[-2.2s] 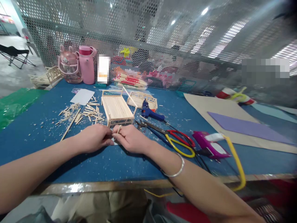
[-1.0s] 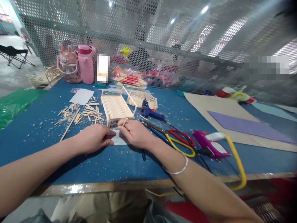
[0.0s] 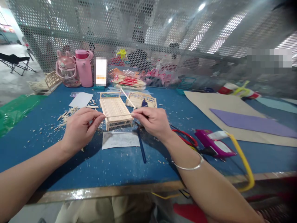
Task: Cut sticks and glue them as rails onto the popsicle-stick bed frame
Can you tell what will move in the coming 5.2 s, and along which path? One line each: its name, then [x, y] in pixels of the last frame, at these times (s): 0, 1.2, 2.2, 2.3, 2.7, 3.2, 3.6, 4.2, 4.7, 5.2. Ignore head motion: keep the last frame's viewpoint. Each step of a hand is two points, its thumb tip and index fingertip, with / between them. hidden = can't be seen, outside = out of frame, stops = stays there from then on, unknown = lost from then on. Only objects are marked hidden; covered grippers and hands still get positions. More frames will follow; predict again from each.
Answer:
left hand: [103, 115]/[103, 118] [107, 115]/[107, 117] stops
right hand: [133, 113]/[132, 117] [134, 109]/[132, 111] [131, 115]/[130, 112] [131, 114]/[130, 112] [131, 112]/[131, 113] [131, 113]/[132, 113] [131, 112]/[131, 113] [136, 115]/[132, 109] [135, 112]/[133, 109] [131, 111]/[132, 113]

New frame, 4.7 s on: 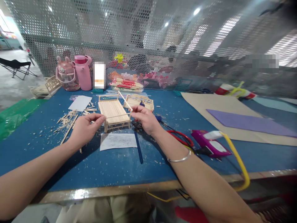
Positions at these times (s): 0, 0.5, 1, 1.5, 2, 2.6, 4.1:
thin wooden rail stick: [117, 116] [117, 116] [117, 116] [119, 116] [91, 108] [93, 111] [90, 111]
blue hot glue gun: [143, 105] [143, 105] [143, 105] [143, 105] [145, 113] [148, 104] [131, 115]
left hand: [105, 117]/[105, 120] [106, 117]/[106, 119] [107, 118]/[109, 118] [106, 115]/[113, 115] [94, 111]/[92, 120] [105, 120]/[94, 124] [102, 120]/[92, 123]
right hand: [131, 114]/[130, 111] [127, 113]/[128, 115] [127, 112]/[128, 115] [129, 112]/[128, 112] [152, 119]/[148, 113] [146, 107]/[148, 111] [131, 120]/[133, 128]

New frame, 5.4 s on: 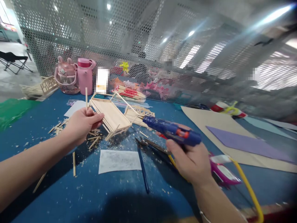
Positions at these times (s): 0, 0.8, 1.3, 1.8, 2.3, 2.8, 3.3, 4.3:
thin wooden rail stick: [87, 101] [84, 100] [84, 100] [84, 100] [89, 107] [98, 111] [95, 105] [119, 132]
blue hot glue gun: [171, 131] [164, 128] [163, 129] [164, 128] [183, 119] [146, 114] [147, 117] [147, 117]
popsicle-stick bed frame: [111, 116] [112, 116] [112, 117] [112, 117] [114, 121] [120, 125] stops
left hand: [105, 115]/[91, 115] [102, 112]/[89, 114] [103, 113]/[90, 114] [102, 113]/[92, 114] [106, 117]/[96, 118] [112, 122]/[100, 122] [95, 113]/[94, 122] [101, 132]/[105, 130]
right hand: [167, 137]/[164, 133] [163, 135]/[162, 125] [163, 135]/[162, 125] [163, 135]/[163, 124] [172, 127]/[171, 118] [150, 116]/[148, 108] [157, 115]/[158, 103] [134, 132]/[129, 132]

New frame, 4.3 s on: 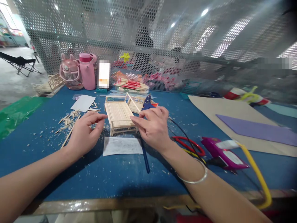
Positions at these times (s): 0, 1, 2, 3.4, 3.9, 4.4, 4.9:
thin wooden rail stick: [120, 120] [124, 118] [129, 119] [130, 120] [130, 120] [129, 120] [127, 120]
left hand: [103, 120]/[108, 118] [111, 123]/[112, 122] [128, 119]/[117, 122] [128, 120]/[124, 124] stops
right hand: [135, 120]/[130, 120] [155, 116]/[151, 109] [149, 130]/[142, 117] [138, 127]/[140, 123] stops

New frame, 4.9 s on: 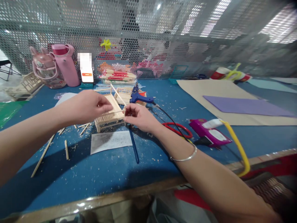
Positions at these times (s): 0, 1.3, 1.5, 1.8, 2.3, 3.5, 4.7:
thin wooden rail stick: [112, 114] [109, 114] [109, 114] [110, 113] [108, 113] [117, 112] [120, 111]

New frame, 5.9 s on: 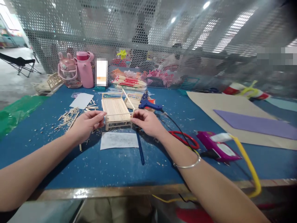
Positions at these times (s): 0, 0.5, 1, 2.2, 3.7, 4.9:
thin wooden rail stick: [119, 115] [119, 115] [119, 114] [121, 116] [121, 116] [106, 104]
popsicle-stick bed frame: [116, 110] [116, 110] [116, 110] [116, 110] [116, 110] [122, 113]
dark blue pen: [140, 147] [140, 147] [140, 147] [140, 147] [141, 126] hidden
left hand: [106, 113]/[106, 117] [106, 118]/[106, 118] [104, 116]/[105, 115] [96, 108]/[95, 101] [93, 117]/[96, 120] [97, 117]/[98, 109]
right hand: [130, 119]/[132, 120] [130, 120]/[132, 120] [130, 119]/[133, 119] [155, 111]/[156, 112] [139, 115]/[137, 114] [139, 111]/[133, 111]

